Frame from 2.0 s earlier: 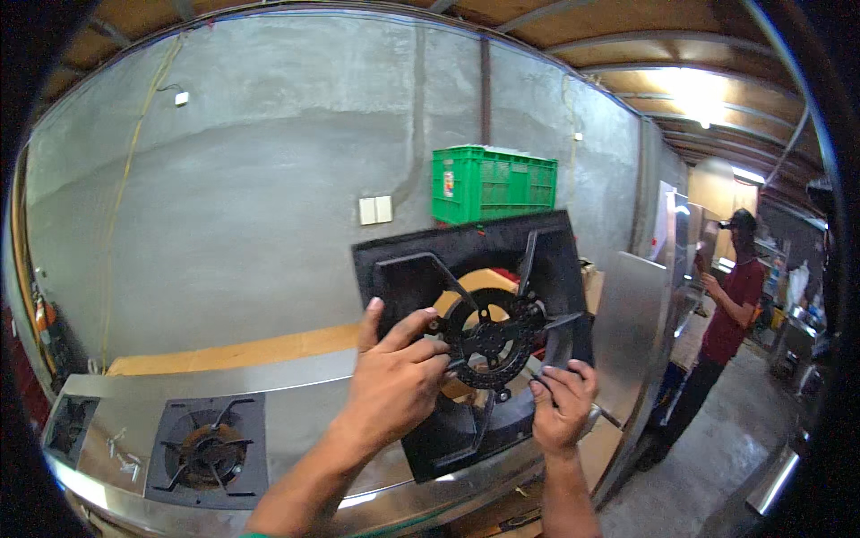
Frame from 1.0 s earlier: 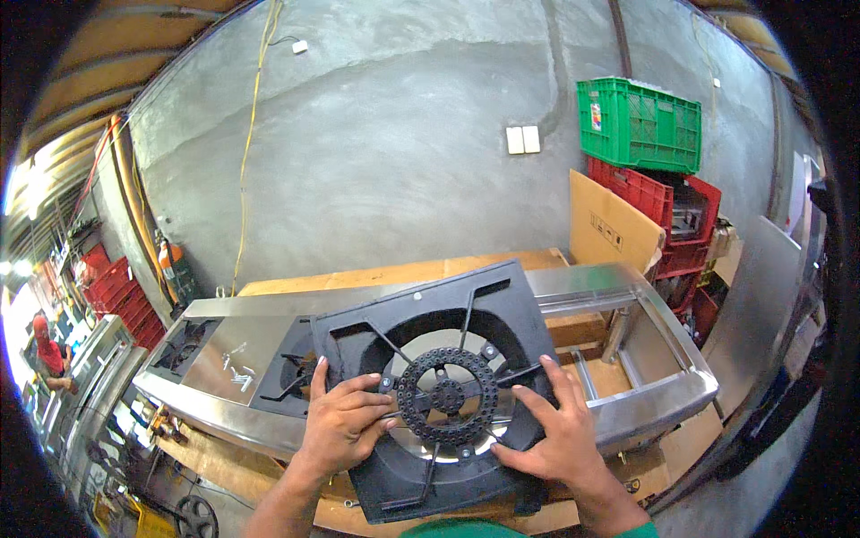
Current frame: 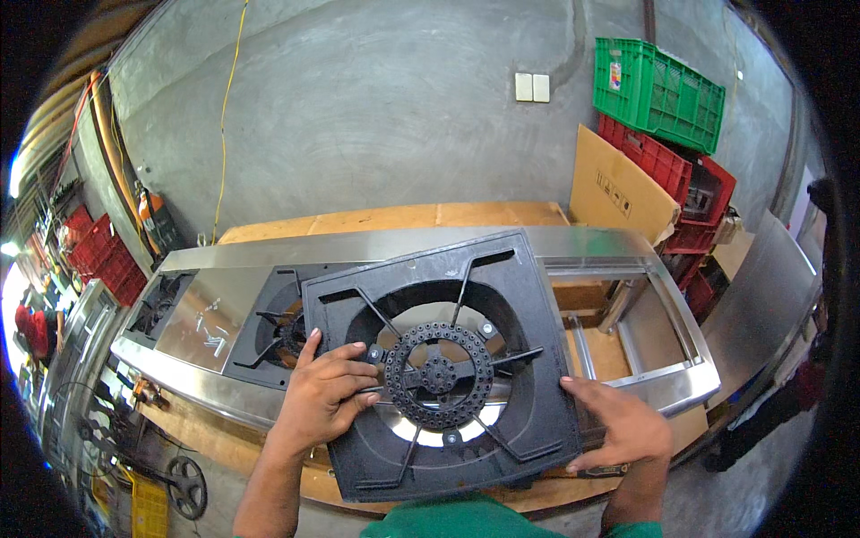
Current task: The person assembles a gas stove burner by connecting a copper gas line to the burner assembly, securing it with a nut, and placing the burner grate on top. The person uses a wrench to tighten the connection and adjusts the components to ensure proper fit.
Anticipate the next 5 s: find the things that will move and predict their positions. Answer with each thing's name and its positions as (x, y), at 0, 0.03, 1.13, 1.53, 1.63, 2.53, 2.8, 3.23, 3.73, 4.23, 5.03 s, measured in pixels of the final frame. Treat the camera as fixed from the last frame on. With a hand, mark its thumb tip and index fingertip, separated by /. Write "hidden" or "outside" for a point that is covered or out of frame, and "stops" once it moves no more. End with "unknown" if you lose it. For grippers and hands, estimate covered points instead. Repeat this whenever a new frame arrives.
black square cast-iron burner assembly: (438, 373) (439, 372) (425, 334) (419, 275) (431, 289) (454, 342) (457, 349) (457, 340) stops
copper gas tube with brass nuts: hidden hidden (286, 451) (286, 451) (286, 451) (286, 451) (286, 451) (281, 454) (193, 477) (528, 370) (473, 463)
left hand: (370, 400)/(373, 381) (368, 400)/(372, 380) (285, 334)/(282, 319) (368, 137)/(364, 117) (414, 158)/(409, 143) (437, 202)/(430, 186) (308, 480)/(314, 471) (301, 460)/(295, 463) (292, 473)/(291, 472) (451, 494)/(446, 455) (478, 485)/(497, 471)
right hand: (570, 467)/(565, 385) (567, 469)/(562, 388) (601, 315)/(589, 285) (625, 267)/(624, 233) (618, 301)/(621, 268) (538, 412)/(556, 378) (551, 408)/(562, 381) (557, 400)/(566, 382) (534, 432)/(538, 407) (463, 474)/(442, 436) (474, 497)/(510, 440)

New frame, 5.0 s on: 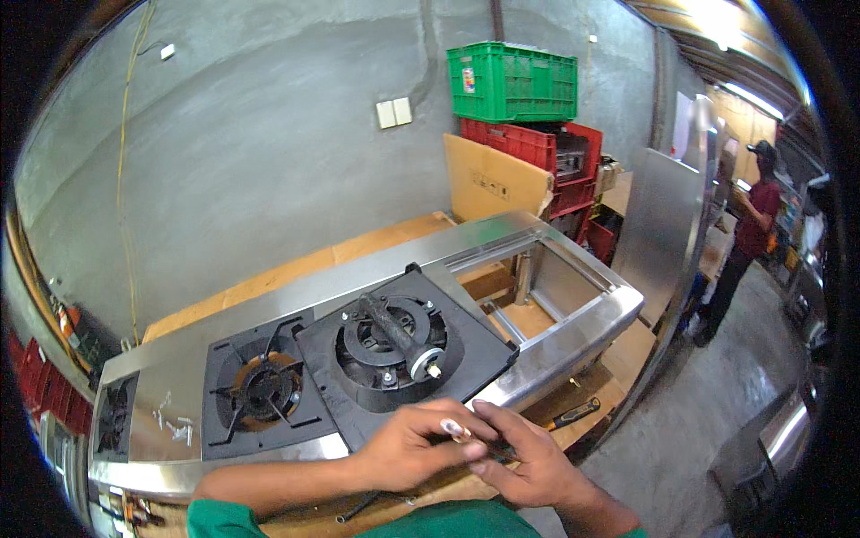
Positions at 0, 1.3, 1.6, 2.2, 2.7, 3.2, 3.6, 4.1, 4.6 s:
copper gas tube with brass nuts: (460, 434) (526, 444) (515, 438) (452, 396) (457, 400) (452, 392) (518, 476) (520, 474) (520, 469)
left hand: (473, 449)/(483, 432) (449, 395)/(458, 362) (451, 395)/(460, 364) (456, 394)/(464, 375) (457, 391)/(460, 374) (459, 392)/(461, 371) (456, 392)/(462, 367) (449, 388)/(463, 363) (449, 387)/(456, 360)
right hand: (477, 465)/(480, 407) (460, 393)/(472, 379) (460, 393)/(473, 385) (476, 403)/(475, 366) (478, 403)/(477, 364) (477, 401)/(479, 366) (489, 409)/(492, 395) (482, 407)/(488, 395) (463, 383)/(476, 380)

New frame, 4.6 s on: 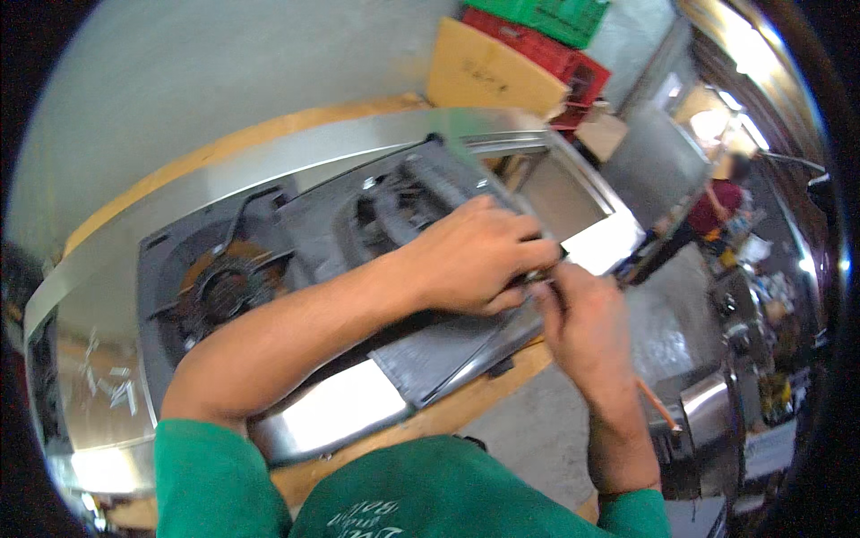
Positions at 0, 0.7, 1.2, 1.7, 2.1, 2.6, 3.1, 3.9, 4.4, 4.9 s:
copper gas tube with brass nuts: (642, 387) (621, 359) (579, 346) (576, 340) (611, 366) (621, 368) (612, 364) (629, 383) (640, 395) (638, 391)
steel combination wrench: hidden (379, 481) (328, 417) (309, 415) (319, 422) (265, 537) (624, 290) hidden hidden hidden
left hand: (513, 291)/(532, 259) (499, 278)/(528, 245) (320, 448)/(294, 441) (304, 440)/(286, 441) (311, 443)/(294, 434) outside/(207, 519) (655, 136)/(653, 116) (585, 290)/(627, 268) (580, 273)/(614, 249) (559, 279)/(596, 269)
right hand: (537, 287)/(550, 285) (523, 262)/(524, 262) (510, 263)/(501, 264) (511, 267)/(501, 264) (530, 270)/(524, 269) (528, 274)/(535, 274) (535, 283)/(536, 275) (527, 291)/(539, 285) (530, 295)/(543, 292) (529, 291)/(540, 293)

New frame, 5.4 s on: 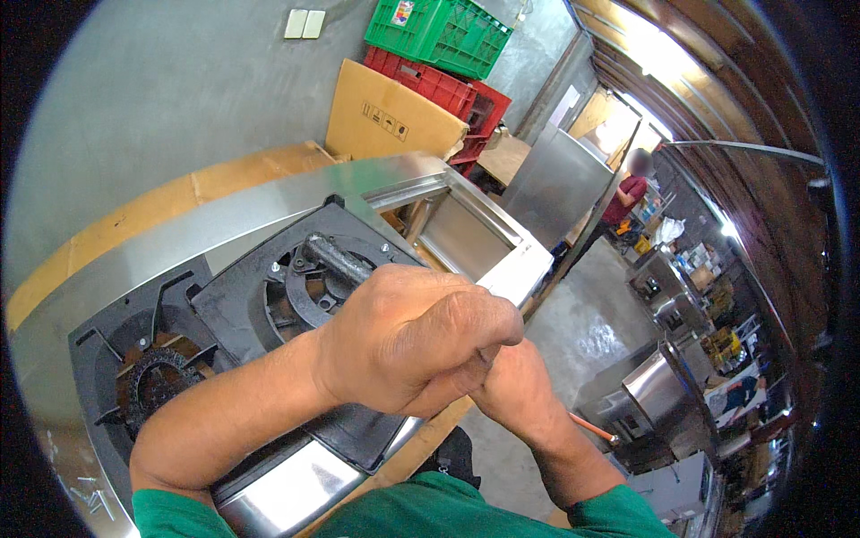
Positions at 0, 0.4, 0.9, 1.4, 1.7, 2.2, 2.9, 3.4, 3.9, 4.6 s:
copper gas tube with brass nuts: (580, 422) (601, 433) (593, 433) (496, 352) (489, 349) (477, 344) (537, 345) (475, 359) (468, 366) (506, 393)
steel combination wrench: hidden hidden hidden hidden hidden (422, 356) (428, 358) (428, 356) (445, 357) hidden
left hand: (483, 348)/(513, 327) (485, 355)/(510, 334) (484, 349)/(509, 323) (481, 340)/(503, 328) (476, 331)/(501, 323) (469, 346)/(483, 333) (474, 350)/(485, 338) (477, 351)/(489, 332) (485, 342)/(517, 326) (485, 341)/(513, 322)
right hand: (451, 352)/(463, 348) (450, 350)/(461, 346) (446, 350)/(464, 336) (493, 352)/(476, 353) (465, 351)/(460, 344) (448, 349)/(451, 350) (496, 339)/(499, 334) (435, 362)/(439, 356) (439, 363)/(445, 356) (447, 335)/(447, 333)

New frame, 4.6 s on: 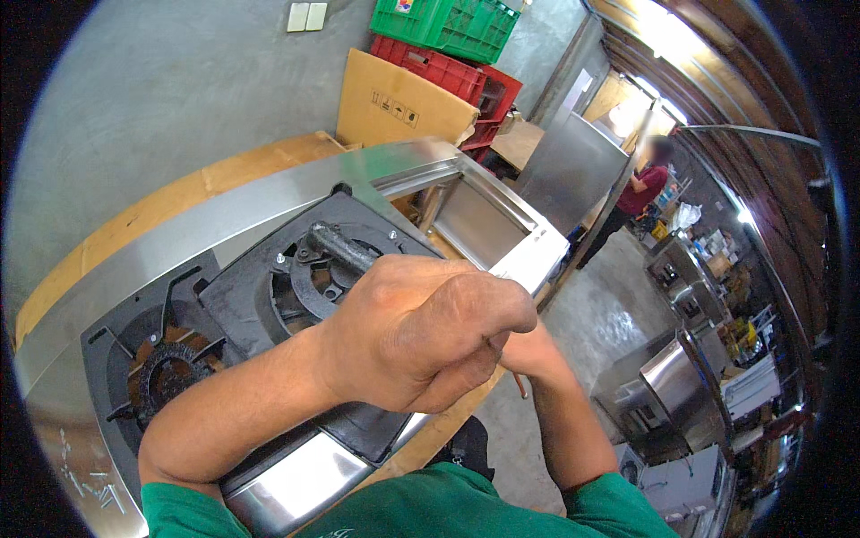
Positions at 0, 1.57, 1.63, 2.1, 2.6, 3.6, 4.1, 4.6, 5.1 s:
copper gas tube with brass nuts: (520, 385) (564, 404) (562, 405) (505, 404) (512, 397) (442, 414) (581, 396) (635, 377) (628, 376)
steel combination wrench: hidden (417, 343) (418, 342) (420, 334) (424, 335) (433, 335) (419, 342) (411, 340) (409, 344)
left hand: (492, 333)/(520, 314) (460, 328)/(493, 307) (462, 325)/(492, 306) (467, 320)/(490, 301) (472, 320)/(492, 300) (470, 317)/(487, 292) (464, 322)/(489, 297) (454, 326)/(475, 304) (453, 328)/(481, 310)
right hand: (460, 324)/(460, 322) (555, 355)/(557, 336) (552, 358)/(551, 341) (501, 381)/(490, 360) (495, 406)/(491, 339) (423, 417)/(422, 415) (551, 390)/(534, 395) (649, 366)/(648, 370) (641, 362)/(639, 365)

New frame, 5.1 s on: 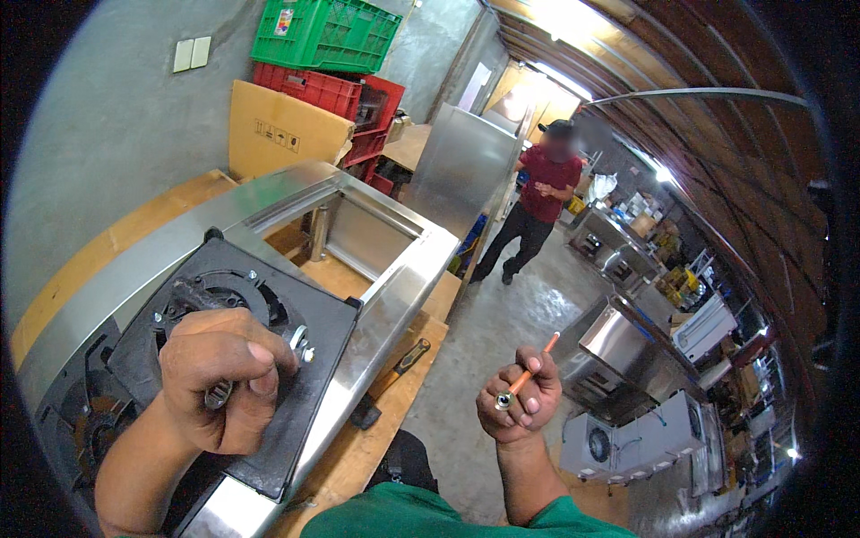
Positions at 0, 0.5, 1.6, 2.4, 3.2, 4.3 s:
copper gas tube with brass nuts: (529, 371) (389, 476) (404, 394) (403, 393) (460, 396) (447, 394)
steel combination wrench: (218, 394) (221, 393) (208, 397) (208, 392) (221, 404) (235, 411)
left hand: (270, 370)/(270, 355) (274, 370)/(276, 355) (276, 372)/(267, 349) (261, 374)/(221, 342) (284, 380)/(287, 359) (301, 379)/(298, 359)
right hand: (544, 353)/(538, 359) (429, 439)/(429, 422) (487, 420)/(464, 395) (494, 424)/(474, 395) (330, 376)/(341, 346) (327, 374)/(334, 360)

